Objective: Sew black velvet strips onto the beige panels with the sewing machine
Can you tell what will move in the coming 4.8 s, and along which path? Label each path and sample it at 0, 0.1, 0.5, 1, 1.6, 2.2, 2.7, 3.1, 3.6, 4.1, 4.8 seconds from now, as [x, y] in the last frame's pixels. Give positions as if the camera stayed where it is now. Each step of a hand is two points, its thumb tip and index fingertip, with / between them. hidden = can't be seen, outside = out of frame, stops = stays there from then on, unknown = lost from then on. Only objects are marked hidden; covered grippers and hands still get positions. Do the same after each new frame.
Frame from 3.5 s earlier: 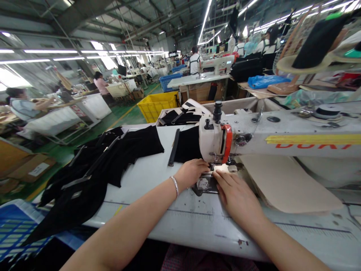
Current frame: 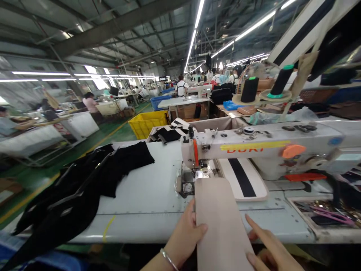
beige panel: [221, 230] [209, 231] [193, 228] [199, 225] [202, 217] [201, 217] [197, 206] [197, 206] [200, 214] [205, 218] [209, 217]
black velvet piece with zipper: [113, 173] [113, 173] [113, 173] [113, 173] [113, 173] [113, 173] [113, 173] [105, 176] [161, 214] [173, 221] [182, 222]
left hand: [211, 225]/[200, 196] [194, 218]/[191, 188] [200, 203]/[201, 188] [199, 204]/[201, 190] [199, 198]/[199, 182] [198, 197]/[199, 182] [148, 170]/[153, 166] [119, 179]/[119, 168] [169, 184]/[171, 182] [188, 182]/[189, 179] [190, 177]/[191, 176]

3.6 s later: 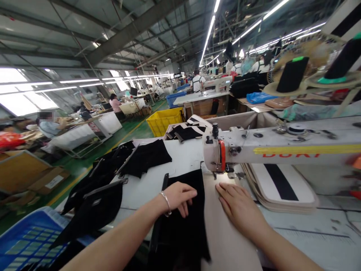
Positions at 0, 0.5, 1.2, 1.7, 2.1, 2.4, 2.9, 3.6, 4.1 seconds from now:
beige panel: [225, 224] [232, 230] [237, 231] [237, 230] [235, 229] [232, 216] [228, 195] [224, 180] [223, 176]
black velvet piece with zipper: [182, 218] [195, 227] [203, 229] [203, 227] [203, 223] [200, 210] [197, 193] [195, 174] [194, 163]
left hand: [189, 186]/[191, 183] [209, 185]/[209, 181] [211, 179]/[211, 178] [215, 189]/[218, 183] [214, 200]/[220, 190] outside/[231, 265] [217, 243]/[226, 235] [214, 209]/[221, 209] [210, 191]/[218, 190]
right hand: [223, 198]/[216, 186] [223, 197]/[217, 184] [222, 198]/[218, 183] [223, 198]/[218, 184] [228, 204]/[219, 191] [232, 221]/[222, 204] [230, 216]/[221, 199] [233, 214]/[221, 198] [233, 204]/[221, 191]

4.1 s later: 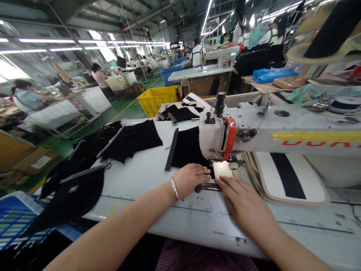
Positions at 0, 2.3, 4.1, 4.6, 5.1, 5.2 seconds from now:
beige panel: [219, 164] [197, 104] stops
black velvet piece with zipper: [187, 149] [181, 112] stops
beige panel: [288, 175] [288, 175] [227, 232] [220, 221] [218, 220] [220, 217]
left hand: [204, 180]/[213, 180] [191, 164]/[196, 155] [215, 200]/[220, 186] [213, 188]/[217, 176] stops
right hand: [228, 195]/[216, 180] [237, 188]/[228, 175] unknown

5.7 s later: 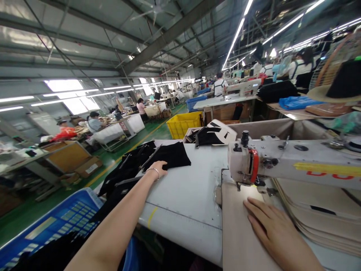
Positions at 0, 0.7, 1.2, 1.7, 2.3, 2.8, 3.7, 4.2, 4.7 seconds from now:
beige panel: [246, 230] [251, 244] [256, 248] [264, 252] [263, 252] [262, 247] [260, 227] [259, 226] [256, 212]
black velvet piece with zipper: [161, 159] [205, 211] [214, 237] [224, 241] [226, 234] [223, 223] [222, 208] [221, 207] [220, 196]
left hand: [165, 173]/[168, 163] [222, 204]/[229, 200] [228, 191]/[229, 188] [235, 189]/[235, 189] [237, 202]/[243, 197] [247, 259]/[253, 236] outside/[255, 263] outside/[256, 270] [241, 250]/[250, 250]
right hand: [252, 221]/[245, 203] [250, 213]/[241, 199] [252, 212]/[243, 196] [248, 211]/[242, 195] [254, 212]/[243, 197] [259, 226]/[245, 207] outside/[258, 261] outside/[264, 269] outside/[255, 245]

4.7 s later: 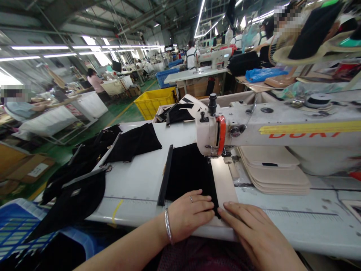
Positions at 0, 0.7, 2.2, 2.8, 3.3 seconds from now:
beige panel: [222, 181] [219, 166] [215, 160] [214, 161] [200, 158]
black velvet piece with zipper: [188, 176] [187, 158] [185, 140] [183, 139] [179, 137]
left hand: [208, 220]/[216, 217] [205, 191]/[213, 189] [201, 162]/[208, 163] [207, 169]/[208, 158] [189, 157]/[194, 154]
right hand: [239, 228]/[220, 211] [235, 207]/[218, 194] [218, 176]/[213, 164] [220, 176]/[214, 164] [222, 177]/[217, 168]

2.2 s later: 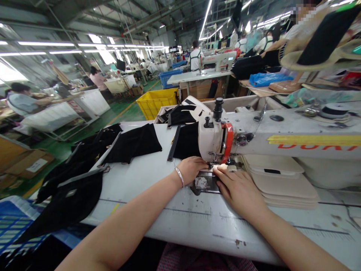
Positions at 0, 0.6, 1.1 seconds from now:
beige panel: [217, 166] [216, 167] [201, 163]
left hand: [203, 168]/[210, 168] [209, 175]/[210, 164] [190, 162]/[195, 159]

